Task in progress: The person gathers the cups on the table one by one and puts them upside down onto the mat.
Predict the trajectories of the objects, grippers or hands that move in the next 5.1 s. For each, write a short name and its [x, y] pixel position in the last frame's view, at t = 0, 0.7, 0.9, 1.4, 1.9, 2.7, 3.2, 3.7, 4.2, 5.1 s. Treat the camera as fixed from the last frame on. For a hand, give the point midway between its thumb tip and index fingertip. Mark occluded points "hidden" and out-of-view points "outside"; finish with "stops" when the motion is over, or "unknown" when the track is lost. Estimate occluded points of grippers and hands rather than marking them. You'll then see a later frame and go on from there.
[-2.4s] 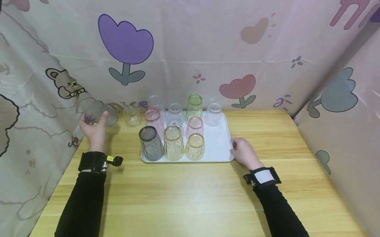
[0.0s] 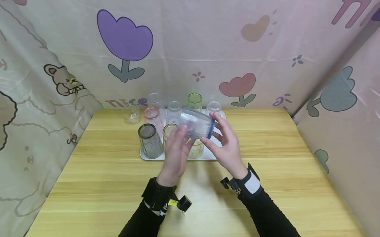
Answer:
blue glass cup: [197, 124] [204, 122] [208, 119] [222, 115] [225, 119] [217, 126] [213, 128] stops
left hand: [189, 124] [182, 125] [173, 125] [132, 126] [126, 135] [140, 147] [140, 147] [140, 148] [140, 148] [129, 132]
right hand: [211, 127] [218, 125] [222, 122] [232, 113] [229, 114] [220, 119] [215, 121] [213, 121] [225, 119] [234, 141]

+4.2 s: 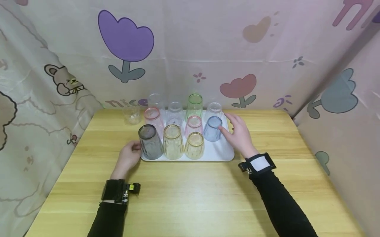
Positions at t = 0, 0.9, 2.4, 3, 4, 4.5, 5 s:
clear glass cup: [132, 114] [132, 114] [132, 113] [126, 111] [122, 112] [135, 117] [160, 121]
left hand: [140, 148] [129, 133] [132, 112] [127, 112] [120, 110] [132, 117] [158, 120]
right hand: [226, 121] [235, 142] [234, 141] [234, 141] [235, 142] [235, 142] [232, 130]

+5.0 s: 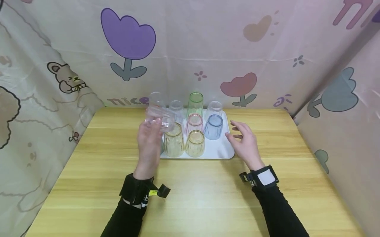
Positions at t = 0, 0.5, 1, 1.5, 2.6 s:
clear glass cup: [161, 118] [185, 121] [195, 125] [202, 123] hidden
left hand: [159, 117] [185, 121] [195, 124] [188, 127] unknown
right hand: [232, 128] [210, 128] [206, 132] [215, 129] unknown

